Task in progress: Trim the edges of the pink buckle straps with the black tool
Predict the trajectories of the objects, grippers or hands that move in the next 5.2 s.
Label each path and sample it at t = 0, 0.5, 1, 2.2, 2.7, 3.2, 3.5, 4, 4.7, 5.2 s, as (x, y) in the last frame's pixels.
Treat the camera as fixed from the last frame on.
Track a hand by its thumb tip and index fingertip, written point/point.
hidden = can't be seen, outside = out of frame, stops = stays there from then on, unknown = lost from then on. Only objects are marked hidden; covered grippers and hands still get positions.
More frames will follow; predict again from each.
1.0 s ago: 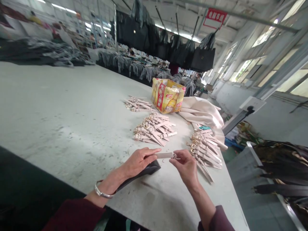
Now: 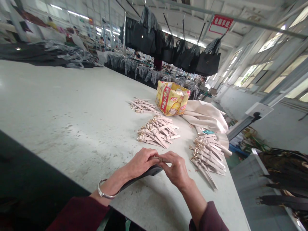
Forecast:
pink buckle strap: (162, 159) (160, 157) (156, 157) (160, 163) (159, 164) (157, 163) (157, 163) (156, 165) (161, 161) (163, 158)
left hand: (161, 160)/(156, 164) (151, 157)/(157, 149) (156, 161)/(157, 157) (153, 161)/(152, 164) (155, 165)/(152, 169) (156, 167)/(158, 164) (155, 168)/(157, 164) (155, 169)/(157, 167) (152, 163)/(151, 162) (151, 161)/(153, 158)
right hand: (159, 162)/(156, 159) (163, 160)/(163, 159) (156, 163)/(155, 160) (160, 167)/(158, 164) (159, 170)/(157, 168) (157, 170)/(158, 162) (160, 169)/(157, 166) (159, 162)/(158, 170) (176, 168)/(179, 165) (180, 168)/(184, 164)

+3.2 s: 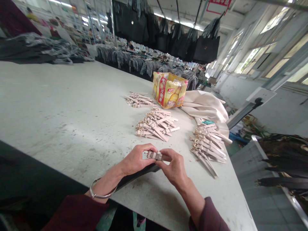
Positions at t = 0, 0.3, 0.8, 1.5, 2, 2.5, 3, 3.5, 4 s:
pink buckle strap: (156, 156) (156, 156) (155, 158) (160, 155) (162, 151) (162, 152) (161, 154) (161, 156) (152, 156)
left hand: (155, 161)/(157, 158) (154, 161)/(156, 157) (154, 163)/(156, 161) (151, 157)/(150, 156) (150, 155)/(151, 152) (150, 154)/(151, 151) (148, 156)/(150, 155) (153, 160)/(155, 157) (157, 158)/(156, 150)
right hand: (157, 163)/(157, 156) (159, 162)/(156, 159) (157, 156)/(158, 163) (175, 160)/(179, 157) (179, 160)/(184, 155) (179, 159)/(183, 155) (177, 158)/(180, 157) (166, 161)/(166, 160) (153, 161)/(154, 159)

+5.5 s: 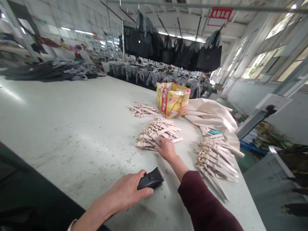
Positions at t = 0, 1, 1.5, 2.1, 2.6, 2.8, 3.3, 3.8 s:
black electric trimmer: (144, 184) (123, 209) (119, 206) (139, 213) (144, 212) (148, 212) (141, 211) (143, 199)
pink buckle strap: hidden (159, 195) (154, 203) (163, 209) (168, 211) (168, 212) (167, 209) (164, 211)
left hand: (150, 190)/(147, 182) (128, 218)/(128, 214) (121, 215)/(123, 207) (143, 223)/(134, 228) (145, 224)/(138, 226) (151, 224)/(141, 227) (145, 221)/(132, 227) (147, 209)/(133, 210)
right hand: (157, 148)/(156, 140) (158, 202)/(156, 192) (159, 205)/(155, 205) (168, 214)/(161, 213) (174, 217)/(168, 213) (173, 216)/(166, 213) (174, 215)/(165, 212) (173, 217)/(166, 216)

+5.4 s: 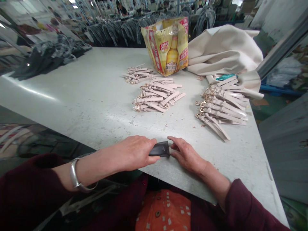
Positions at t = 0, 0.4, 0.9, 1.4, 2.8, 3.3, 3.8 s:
black electric trimmer: hidden (142, 148) (138, 145) (145, 145) (154, 161) (150, 161) (152, 149)
pink buckle strap: (171, 151) (167, 151) (166, 153) (166, 152) (175, 162) (172, 161) (169, 162)
right hand: (173, 153)/(166, 139) (172, 153)/(167, 142) (171, 157)/(167, 153) (171, 155)/(168, 154) (176, 164)/(174, 163) (178, 165)/(175, 162) (179, 164)/(174, 157)

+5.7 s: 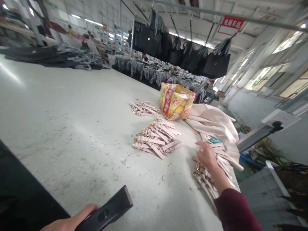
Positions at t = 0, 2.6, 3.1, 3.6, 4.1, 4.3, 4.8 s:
pile of pink buckle straps: (157, 137) (148, 176) (148, 168) (153, 163) stops
pink buckle strap: hidden hidden hidden hidden (136, 207) (131, 209) outside
right hand: (196, 148)/(195, 145) (152, 133)/(155, 129) (116, 224)/(121, 187) (145, 206)/(136, 189) (145, 210)/(140, 211) (137, 214)/(132, 210) outside

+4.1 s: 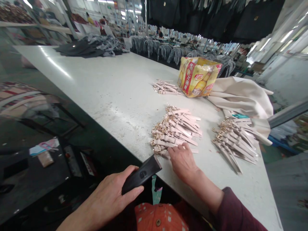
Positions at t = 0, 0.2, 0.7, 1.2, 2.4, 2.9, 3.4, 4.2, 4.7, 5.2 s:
black electric trimmer: (141, 175) (140, 178) (147, 181) (163, 177) (172, 175) (172, 174) (167, 161) (157, 166) (160, 167) (171, 153)
pink buckle strap: (165, 153) (162, 154) (179, 174) (182, 177) (188, 177) (189, 177) (186, 174) (176, 173) (180, 162) (183, 162)
left hand: (141, 184)/(142, 180) (140, 187)/(141, 182) (148, 192)/(147, 187) (165, 186)/(160, 181) (173, 182)/(165, 180) (174, 182)/(167, 182) (170, 170)/(163, 165) (159, 175)/(153, 173) (162, 176)/(156, 173) (174, 158)/(168, 158)
right hand: (172, 156)/(168, 157) (166, 157)/(163, 155) (185, 179)/(179, 175) (182, 181)/(180, 178) (186, 179)/(185, 177) (194, 182)/(191, 180) (185, 179)/(185, 176) (182, 178)/(174, 177) (185, 172)/(180, 179) (183, 166)/(184, 166)

